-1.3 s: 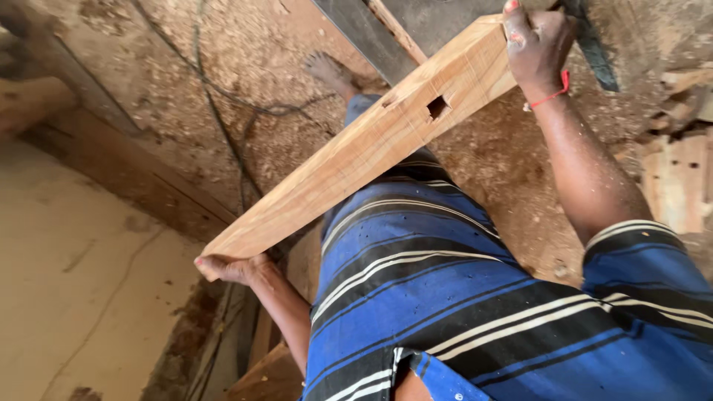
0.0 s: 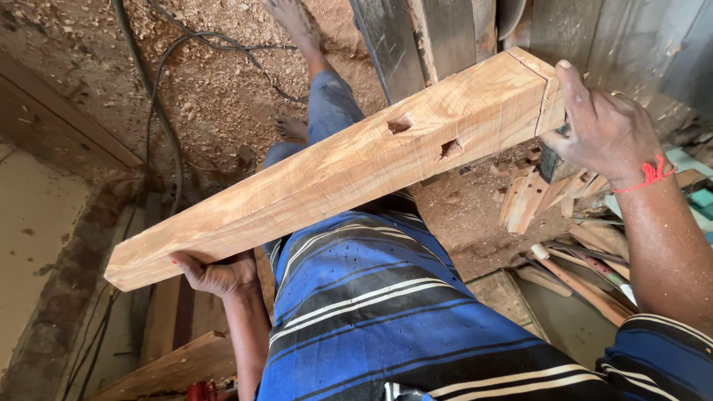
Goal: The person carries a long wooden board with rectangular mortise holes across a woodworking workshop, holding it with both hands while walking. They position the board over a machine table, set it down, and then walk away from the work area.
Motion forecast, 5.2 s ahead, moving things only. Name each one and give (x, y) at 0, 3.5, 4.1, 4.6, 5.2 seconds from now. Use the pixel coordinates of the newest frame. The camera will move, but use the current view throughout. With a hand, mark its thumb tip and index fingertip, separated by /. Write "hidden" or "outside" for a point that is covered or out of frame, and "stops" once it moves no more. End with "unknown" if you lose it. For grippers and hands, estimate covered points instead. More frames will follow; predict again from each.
long tapered wooden beam with mortise holes: (334, 180) (290, 108) (315, 163) (317, 140) (311, 148)
small wooden offcut: (548, 89) (530, 27) (498, 137) (484, 119) (489, 137)
left hand: (170, 261)/(179, 223) (126, 189)/(132, 146) (141, 223)/(131, 164) (116, 190)/(130, 149) (79, 186)/(91, 139)
right hand: (550, 131)/(569, 62) (519, 47)/outside (523, 111)/(502, 94) (497, 120)/(499, 79) (493, 150)/(509, 98)

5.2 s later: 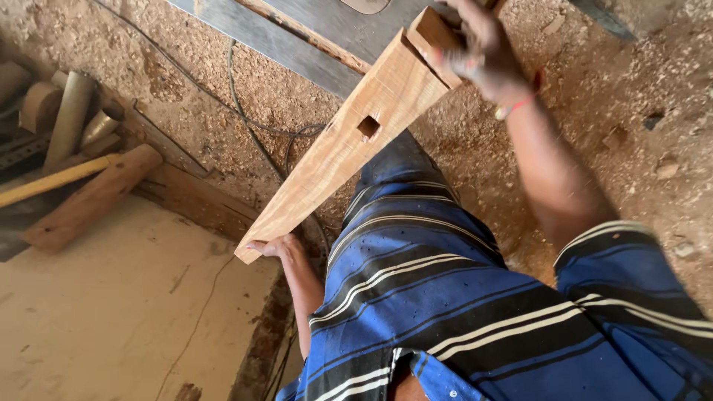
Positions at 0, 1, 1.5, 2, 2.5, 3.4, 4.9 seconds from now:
long tapered wooden beam with mortise holes: (336, 158) (337, 159) (340, 159) (338, 157) (258, 238) (87, 221) outside
small wooden offcut: (432, 42) (435, 54) (489, 24) hidden hidden hidden hidden
left hand: (238, 247)/(246, 220) (237, 239)/(247, 214) (245, 239)/(255, 217) (243, 261)/(246, 242) (196, 363)/(179, 323) outside outside
right hand: (427, 50)/outside (450, 98)/(418, 31) (459, 82)/(472, 24) (615, 117)/(650, 88) (295, 170)/(289, 130) (231, 66)/(225, 45) outside

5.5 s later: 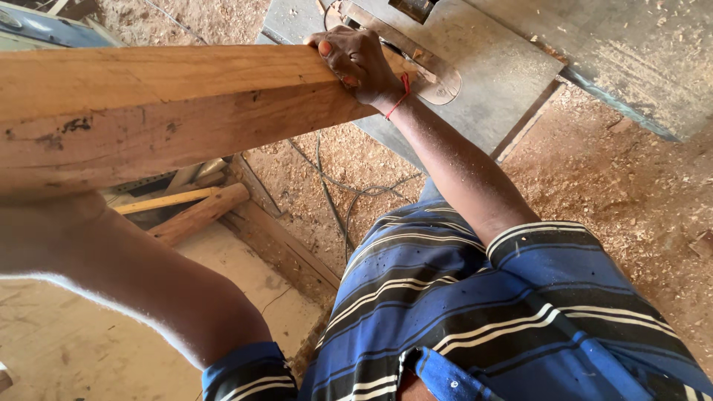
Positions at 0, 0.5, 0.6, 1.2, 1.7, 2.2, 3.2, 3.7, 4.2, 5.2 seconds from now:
long tapered wooden beam with mortise holes: (189, 106) (191, 105) (190, 104) (179, 105) (219, 208) (244, 223) (232, 138) (231, 110) (238, 98) (204, 109)
left hand: outside/(5, 103) outside/(9, 111) outside/(6, 113) outside (40, 377)/(10, 358) outside/(60, 388) outside unknown
right hand: (328, 48)/(310, 46) (324, 53)/(306, 48) (327, 52)/(306, 48) (327, 39)/(302, 40) (286, 127)/(280, 107) (350, 138)/(336, 106) (371, 83)/(349, 67) (366, 57)/(351, 61) (373, 43)/(350, 46) (354, 30)/(357, 47)

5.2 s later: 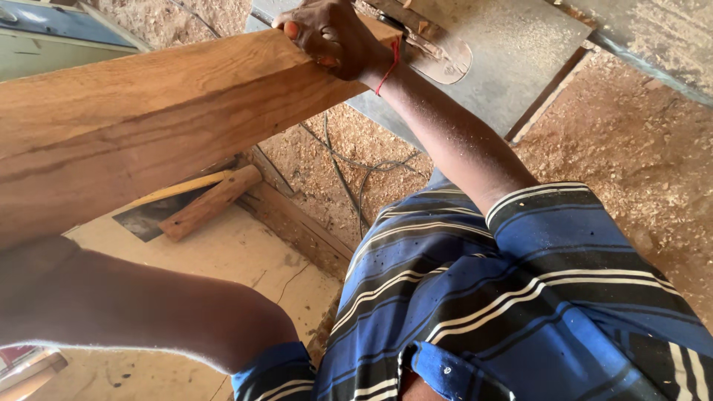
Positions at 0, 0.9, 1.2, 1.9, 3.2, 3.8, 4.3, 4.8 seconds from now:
long tapered wooden beam with mortise holes: (178, 114) (242, 225) (217, 228) (206, 185) (200, 119) (180, 111) (176, 114) (174, 113)
left hand: outside outside/(107, 372) (95, 390)/(60, 380) (62, 360)/(57, 288) outside/(21, 214) outside/(3, 209) outside outside
right hand: (293, 32)/(308, 42) (296, 153)/(294, 133) (315, 133)/(304, 99) (322, 93)/(309, 67) (310, 44)/(298, 24) (297, 28)/(286, 16) (284, 24)/(272, 14) (275, 20)/(262, 16)

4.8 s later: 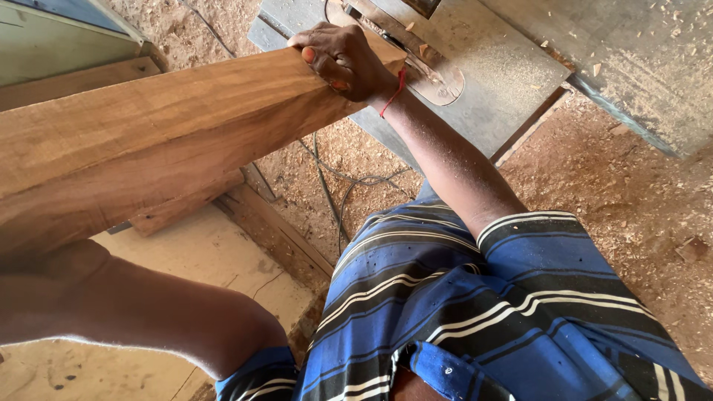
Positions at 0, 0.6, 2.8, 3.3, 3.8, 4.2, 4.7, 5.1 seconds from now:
long tapered wooden beam with mortise holes: (195, 123) (163, 134) (210, 132) (209, 114) (222, 100) (219, 105) (221, 109) (218, 116)
right hand: (308, 55)/(292, 46) (271, 51)/(262, 46) (330, 80)/(320, 63) (343, 63)/(327, 52) (360, 40)/(339, 27) (349, 43)/(331, 37) (349, 47)/(327, 38) (332, 39)/(334, 51)

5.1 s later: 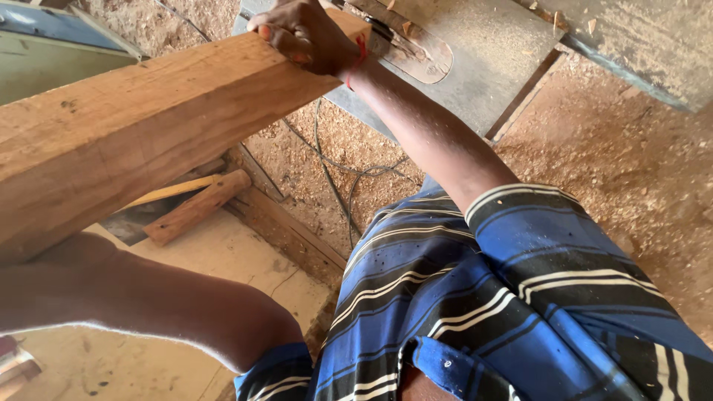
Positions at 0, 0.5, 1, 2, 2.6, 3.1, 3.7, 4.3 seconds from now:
long tapered wooden beam with mortise holes: (173, 114) (264, 227) (228, 305) (399, 202) (397, 185) (415, 183) (402, 184) (408, 184)
left hand: outside (184, 351)/(171, 329) outside (323, 304)/(331, 285) (301, 282)/(320, 274) (301, 285)/(324, 273) (297, 280)/(321, 271) (309, 291)/(329, 282)
right hand: (266, 31)/(277, 42) (298, 199)/(282, 169) (286, 261)/(246, 252) (393, 211)/(397, 206) (391, 222)/(347, 211) (392, 225)/(370, 209) (378, 234)/(330, 229) (377, 244)/(358, 232)

